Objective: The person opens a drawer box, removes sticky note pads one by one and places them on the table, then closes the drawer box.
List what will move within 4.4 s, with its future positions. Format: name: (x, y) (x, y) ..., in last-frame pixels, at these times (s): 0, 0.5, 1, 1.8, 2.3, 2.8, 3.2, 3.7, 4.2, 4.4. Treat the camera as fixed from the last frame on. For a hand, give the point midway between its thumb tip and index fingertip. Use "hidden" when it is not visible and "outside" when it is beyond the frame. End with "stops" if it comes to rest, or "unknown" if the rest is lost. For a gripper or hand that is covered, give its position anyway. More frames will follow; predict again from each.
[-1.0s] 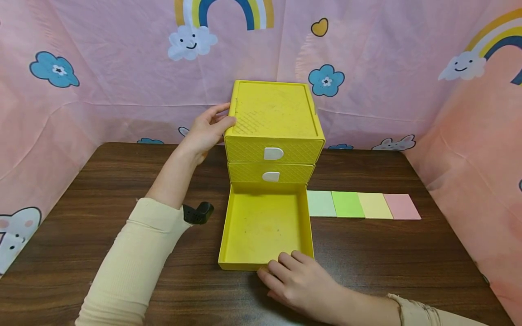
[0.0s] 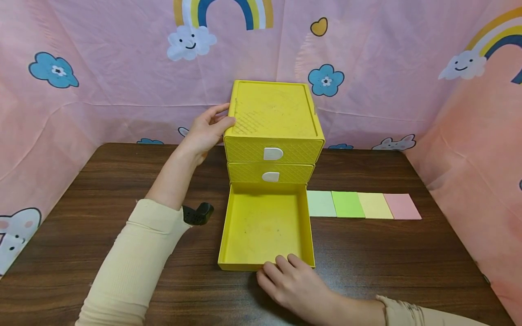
yellow plastic drawer: (267, 229) (267, 229) (266, 229) (268, 220) (269, 215) (268, 210) (266, 204) (263, 199) (259, 197) (258, 196)
right hand: (259, 271) (258, 269) (259, 269) (267, 250) (266, 239) (264, 228) (259, 218) (258, 210) (259, 201) (259, 198)

